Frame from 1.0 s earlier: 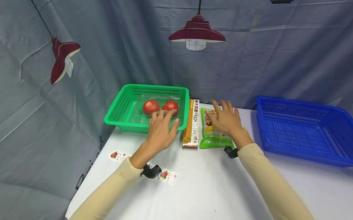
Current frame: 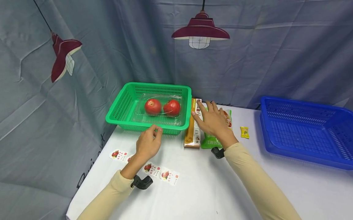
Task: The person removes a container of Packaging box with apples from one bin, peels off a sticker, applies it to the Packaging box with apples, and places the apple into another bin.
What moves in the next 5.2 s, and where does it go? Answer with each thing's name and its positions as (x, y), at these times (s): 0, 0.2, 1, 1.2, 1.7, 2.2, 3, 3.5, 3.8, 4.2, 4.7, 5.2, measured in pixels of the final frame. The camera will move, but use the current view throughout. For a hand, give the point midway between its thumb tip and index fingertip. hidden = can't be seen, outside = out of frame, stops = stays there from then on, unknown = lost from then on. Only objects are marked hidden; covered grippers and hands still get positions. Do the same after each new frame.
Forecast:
clear plastic box with two apples: (162, 108) (162, 108) (162, 108) (162, 108) (162, 108) (162, 108) (162, 108) (157, 106) stops
right hand: (199, 107) (196, 107) (190, 105) unknown

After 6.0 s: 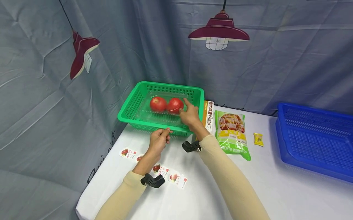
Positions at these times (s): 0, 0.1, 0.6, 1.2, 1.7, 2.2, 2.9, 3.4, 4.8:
clear plastic box with two apples: (167, 106) (166, 106) (167, 104) (171, 104) (177, 106) (183, 109) (188, 115) (195, 123) (223, 161)
left hand: (174, 130) (174, 131) (174, 131) (174, 131) (174, 131) (174, 131) (171, 137) (172, 133) (174, 131)
right hand: (186, 103) (185, 102) (187, 99) (196, 99) (203, 101) (211, 105) (221, 111) (232, 120) (264, 164)

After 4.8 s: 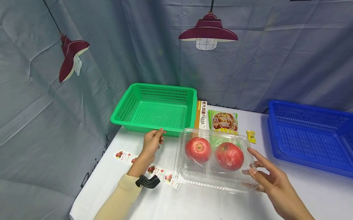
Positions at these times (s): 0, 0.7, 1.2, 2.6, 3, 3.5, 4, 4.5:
clear plastic box with two apples: (215, 159) (220, 171) stops
left hand: (167, 131) (168, 132) (168, 132) (167, 131) (165, 132) (145, 136) (123, 145) (124, 152)
right hand: (254, 160) (260, 174) (262, 176) (256, 174) stops

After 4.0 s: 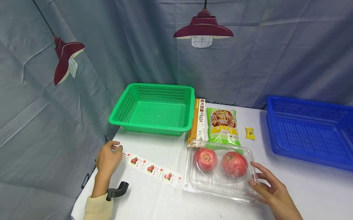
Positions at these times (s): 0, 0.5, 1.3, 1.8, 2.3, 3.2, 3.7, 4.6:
white strip of fruit stickers: (147, 167) (147, 167) (146, 165) (148, 157) (149, 155) (162, 159) (166, 160) (181, 171)
single fruit label sticker: (125, 156) (125, 156) (121, 154) (126, 142) (135, 134) (164, 144) (170, 146) (194, 155)
left hand: (122, 145) (123, 152) (122, 153) (126, 140) (137, 130) (169, 139) (177, 144) (202, 155)
right hand: (255, 172) (255, 172) (255, 172) (255, 172) (255, 172) (256, 172) (256, 169) (243, 161)

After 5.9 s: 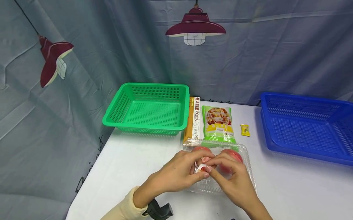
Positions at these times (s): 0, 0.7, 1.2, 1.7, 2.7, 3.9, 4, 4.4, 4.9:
white strip of fruit stickers: (198, 170) (198, 172) (205, 173) (201, 178) (199, 176) (152, 162) (149, 161) (145, 162) (145, 163)
single fruit label sticker: (203, 169) (206, 172) (207, 170) (205, 169) (204, 167) (205, 168) (205, 168) (214, 165) (217, 165)
left hand: (216, 169) (211, 160) (213, 159) (214, 159) (209, 158) (144, 135) (139, 135) (123, 140) (116, 150)
right hand: (209, 169) (213, 167) (214, 168) (212, 169) (213, 172) (219, 164) (218, 163) (222, 159) (223, 158)

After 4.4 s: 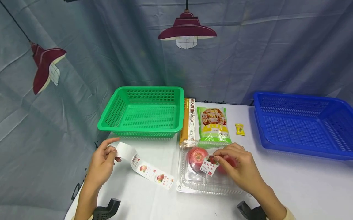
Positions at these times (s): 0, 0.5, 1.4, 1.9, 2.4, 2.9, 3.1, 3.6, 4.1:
left hand: (120, 144) (113, 155) (117, 162) (128, 159) (163, 166) (187, 164) stops
right hand: (218, 159) (219, 158) (218, 156) (217, 155) (217, 155) (217, 156) (215, 157) (217, 164) (220, 168)

